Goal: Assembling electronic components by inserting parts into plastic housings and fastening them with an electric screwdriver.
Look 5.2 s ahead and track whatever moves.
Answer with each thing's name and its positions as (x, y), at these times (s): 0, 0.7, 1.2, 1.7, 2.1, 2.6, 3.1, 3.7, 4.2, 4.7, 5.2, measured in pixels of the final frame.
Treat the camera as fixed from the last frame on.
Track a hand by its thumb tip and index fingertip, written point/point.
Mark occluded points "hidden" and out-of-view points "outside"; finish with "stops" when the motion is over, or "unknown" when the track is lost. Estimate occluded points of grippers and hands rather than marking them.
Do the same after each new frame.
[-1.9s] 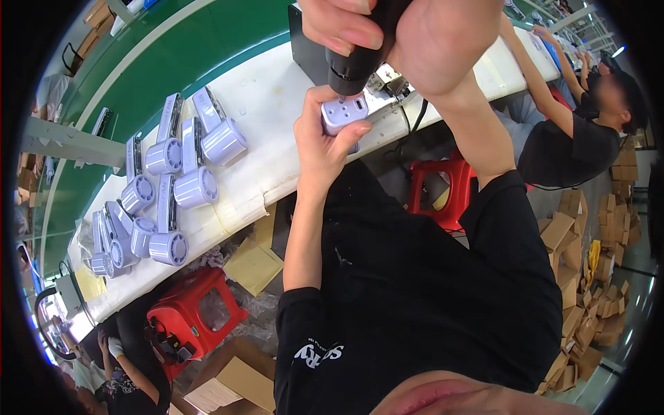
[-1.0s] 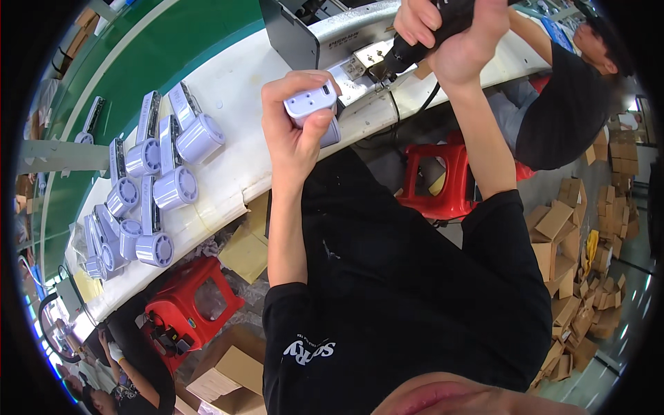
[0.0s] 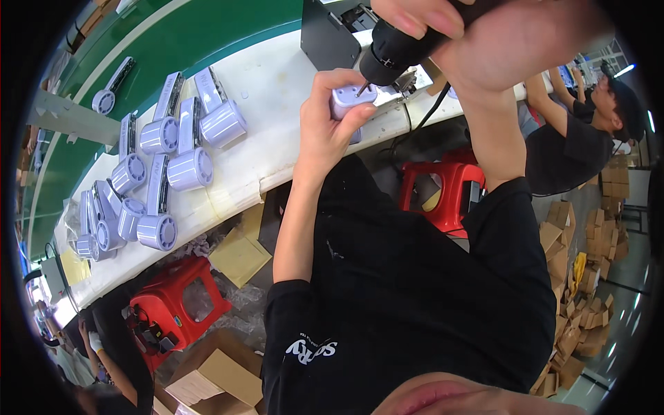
black electric screwdriver: (415, 36) (412, 44) (433, 27) (419, 12) (487, 1) outside (426, 32) outside (525, 105) (471, 181) (501, 62)
lavender handheld fan housing: (352, 106) (355, 108) (353, 103) (354, 102) (336, 110) (296, 51) outside outside outside outside hidden
lavender handheld fan housing: (111, 88) (111, 88) (111, 88) (111, 88) (111, 88) (111, 88) (111, 88) outside (353, 142) (362, 179) (359, 125)
lavender plastic end cap: hidden hidden hidden hidden hidden hidden hidden (463, 8) (367, 95) (368, 132) (338, 103)
left hand: (374, 107)/(351, 82) (380, 110)/(356, 86) (372, 108)/(349, 84) (378, 107)/(356, 81) (354, 101)/(329, 84) (306, 13)/(285, 2) outside outside (380, 146)/(363, 94) (395, 160)/(382, 106) (353, 110)/(341, 87)

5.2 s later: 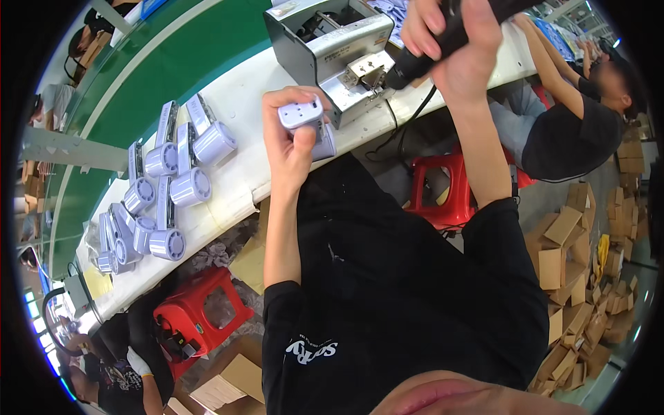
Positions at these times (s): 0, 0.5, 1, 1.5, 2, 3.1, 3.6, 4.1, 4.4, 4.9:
black electric screwdriver: (446, 36) (401, 37) (434, 33) (311, 36) (294, 49) (304, 54) (398, 28) (406, 41) (443, 32) (397, 20)
lavender handheld fan housing: (314, 132) (314, 129) (324, 125) (324, 123) (327, 123) (329, 120) (327, 123) (326, 128) (327, 127) (334, 122)
lavender plastic end cap: (301, 113) (300, 107) (312, 103) (318, 105) (323, 104) (322, 102) (316, 104) (316, 109) (316, 107) (324, 104)
left hand: (313, 118)/(306, 96) (308, 119)/(309, 93) (317, 111)/(315, 88) (326, 116)/(320, 88) (336, 114)/(321, 89) (335, 116)/(317, 78) (337, 122)/(316, 84) (332, 123)/(318, 95) (336, 121)/(319, 94) (343, 116)/(323, 94)
right hand: outside (424, 5)/outside (494, 23)/(412, 14) unknown

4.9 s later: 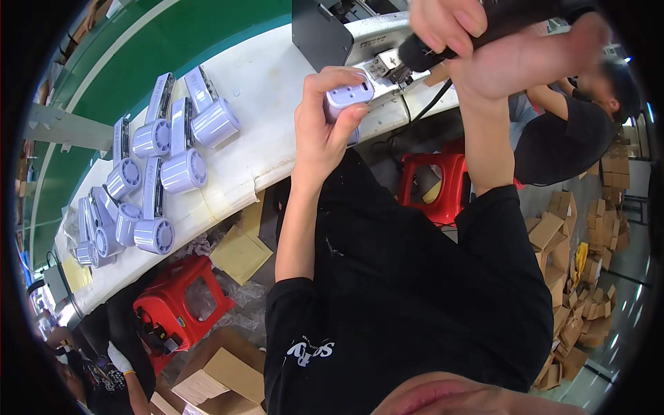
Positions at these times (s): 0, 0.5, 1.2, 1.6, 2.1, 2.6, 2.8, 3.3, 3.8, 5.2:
black electric screwdriver: (477, 26) (454, 40) (424, 42) (416, 37) (416, 24) outside outside outside (407, 11) (329, 49)
lavender handheld fan housing: (347, 112) (340, 114) (343, 114) (349, 115) (350, 112) (334, 120) (321, 121) (213, 19) (248, 2) hidden
lavender handheld fan housing: (155, 120) (155, 120) (155, 120) (155, 120) (155, 120) (155, 120) (155, 120) (155, 120) (155, 120) (324, 131)
lavender plastic end cap: (350, 91) (346, 92) (349, 93) (350, 97) (353, 97) (338, 92) (325, 94) outside hidden hidden
left hand: (371, 107)/(349, 80) (365, 108)/(345, 81) (367, 106)/(346, 81) (372, 109)/(346, 84) (374, 108)/(350, 82) (354, 99)/(332, 79) (339, 93)/(315, 77) outside (149, 85)/(127, 101) (388, 151)/(327, 93)

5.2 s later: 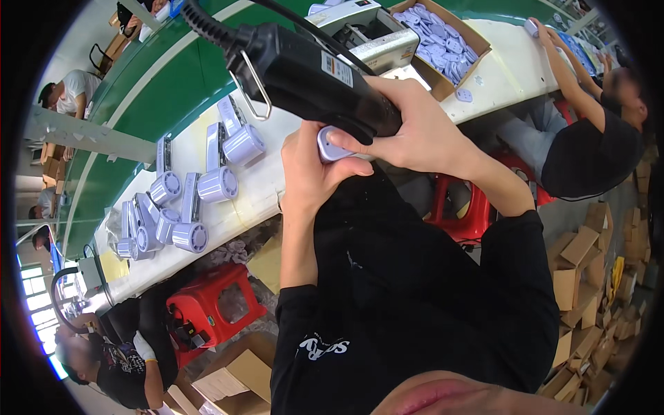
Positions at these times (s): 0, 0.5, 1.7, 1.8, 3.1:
black electric screwdriver: (316, 85) (432, 52) (358, 52) (356, 50) (348, 67)
lavender handheld fan housing: (332, 151) (346, 134) stops
lavender plastic end cap: (334, 143) (336, 116) (350, 115) stops
left hand: (379, 168)/(329, 119) (355, 125)/(337, 97) (366, 125)/(347, 102) (366, 126)/(347, 101) (366, 136)/(341, 101)
right hand: (339, 145)/(334, 104) outside/(424, 14) outside outside outside/(378, 6)

